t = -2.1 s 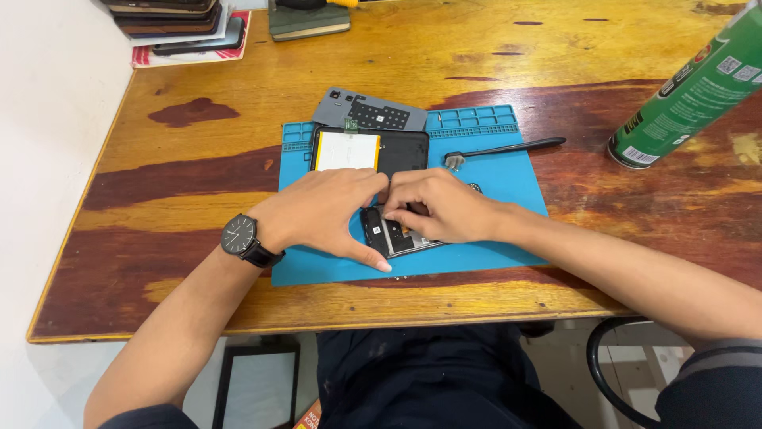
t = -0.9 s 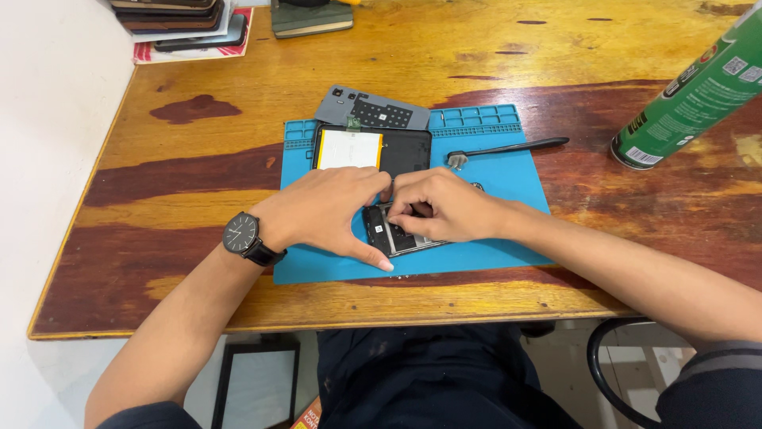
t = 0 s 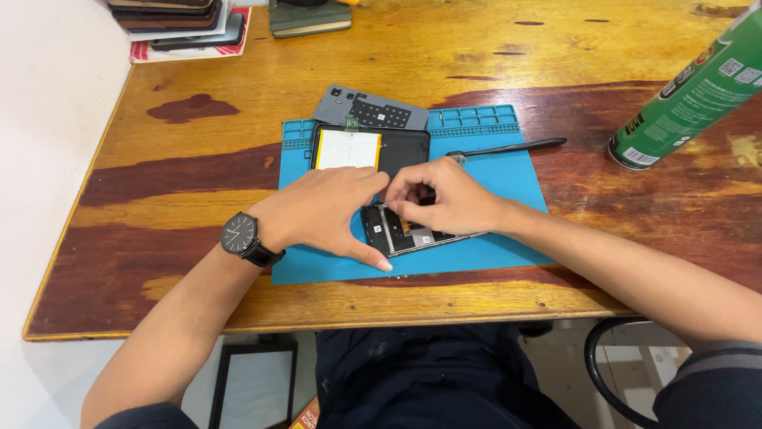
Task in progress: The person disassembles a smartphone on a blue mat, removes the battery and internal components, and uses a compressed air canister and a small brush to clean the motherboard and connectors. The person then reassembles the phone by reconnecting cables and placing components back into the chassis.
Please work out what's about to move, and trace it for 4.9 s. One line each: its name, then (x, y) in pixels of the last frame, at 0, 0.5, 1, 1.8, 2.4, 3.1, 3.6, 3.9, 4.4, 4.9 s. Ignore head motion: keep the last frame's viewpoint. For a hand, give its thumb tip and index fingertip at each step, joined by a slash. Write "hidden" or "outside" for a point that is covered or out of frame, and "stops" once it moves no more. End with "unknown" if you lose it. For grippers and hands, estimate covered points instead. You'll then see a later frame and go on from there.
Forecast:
right hand: (393, 209)/(390, 206) (393, 211)/(384, 203) (403, 216)/(393, 209) stops

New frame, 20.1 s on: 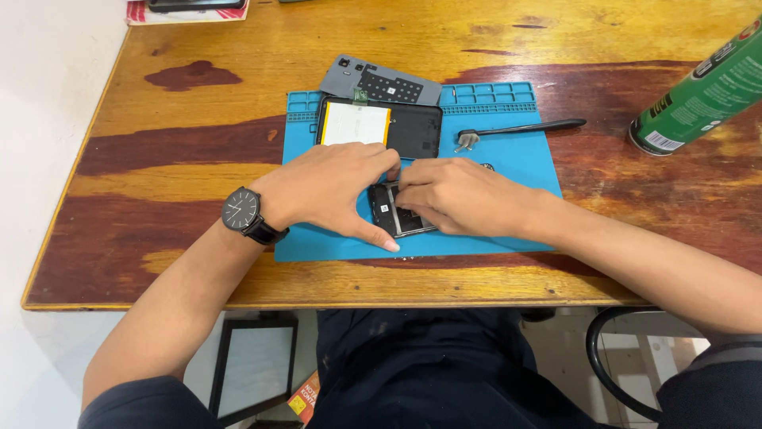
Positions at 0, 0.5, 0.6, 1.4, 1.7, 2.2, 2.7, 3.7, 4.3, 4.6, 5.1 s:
opened smartphone chassis with exposed circuit board: (426, 205) (427, 205) (427, 205) (431, 207) (437, 207) (437, 207) (434, 204) (441, 208) stops
left hand: (392, 253)/(381, 182) (393, 254)/(384, 180) (393, 253)/(380, 182) (397, 253)/(383, 184) (411, 198)/(396, 187) (395, 180)/(374, 170) (389, 249)/(386, 180) (396, 246)/(402, 179) (396, 245)/(403, 179) (396, 245)/(403, 179) (401, 248)/(416, 188)
right hand: (413, 213)/(399, 206) (418, 225)/(405, 219) (415, 221)/(405, 214) (415, 212)/(402, 195) (420, 190)/(410, 175) (431, 170)/(420, 146) (435, 205)/(426, 201) (451, 226)/(418, 219) (448, 221)/(422, 214) (443, 225)/(427, 218) (441, 210)/(429, 201)

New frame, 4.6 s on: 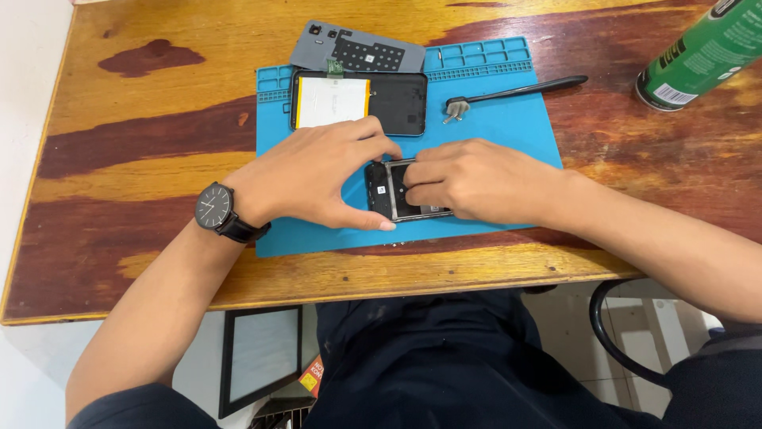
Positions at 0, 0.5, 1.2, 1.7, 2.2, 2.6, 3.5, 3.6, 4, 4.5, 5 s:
left hand: (386, 231)/(390, 157) (392, 234)/(404, 167) (393, 250)/(402, 205) (389, 230)/(401, 141) (377, 237)/(370, 168) (377, 231)/(383, 162) (382, 227)/(427, 148) (383, 230)/(431, 155) (380, 233)/(429, 163) (408, 209)/(433, 185) (409, 212)/(437, 188)
right hand: (436, 204)/(419, 198) (433, 189)/(419, 181) (469, 190)/(445, 188) (470, 195)/(458, 186) (468, 145)/(448, 127) (467, 151)/(455, 144) (472, 143)/(452, 139) (472, 150)/(453, 147) (485, 151)/(447, 145) (474, 180)/(458, 171) (494, 177)/(468, 183)

